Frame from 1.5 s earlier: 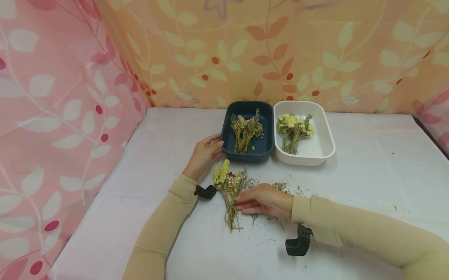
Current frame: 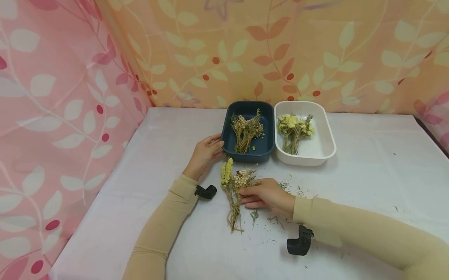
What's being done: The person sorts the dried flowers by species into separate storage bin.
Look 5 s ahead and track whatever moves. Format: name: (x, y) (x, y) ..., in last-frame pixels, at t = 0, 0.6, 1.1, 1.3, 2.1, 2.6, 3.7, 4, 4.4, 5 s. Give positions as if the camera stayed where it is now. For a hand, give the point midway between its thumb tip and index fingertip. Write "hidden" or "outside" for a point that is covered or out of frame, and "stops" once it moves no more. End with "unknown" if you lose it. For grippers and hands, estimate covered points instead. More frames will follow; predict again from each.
white dried flower bunch: (239, 191) (260, 186) (274, 179) (278, 174) (259, 139) (251, 122) (245, 126) stops
right hand: (239, 193) (261, 189) (275, 181) (279, 177) (261, 142) (252, 120) (245, 128) (246, 128) (250, 149) (252, 178)

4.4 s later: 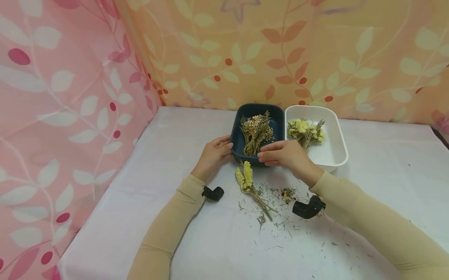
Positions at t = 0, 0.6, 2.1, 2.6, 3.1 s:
yellow dried flower bunch: (248, 185) (248, 185) (258, 182) (287, 152) (300, 135)
right hand: (260, 152) (261, 181) (260, 189) (286, 161) (298, 140)

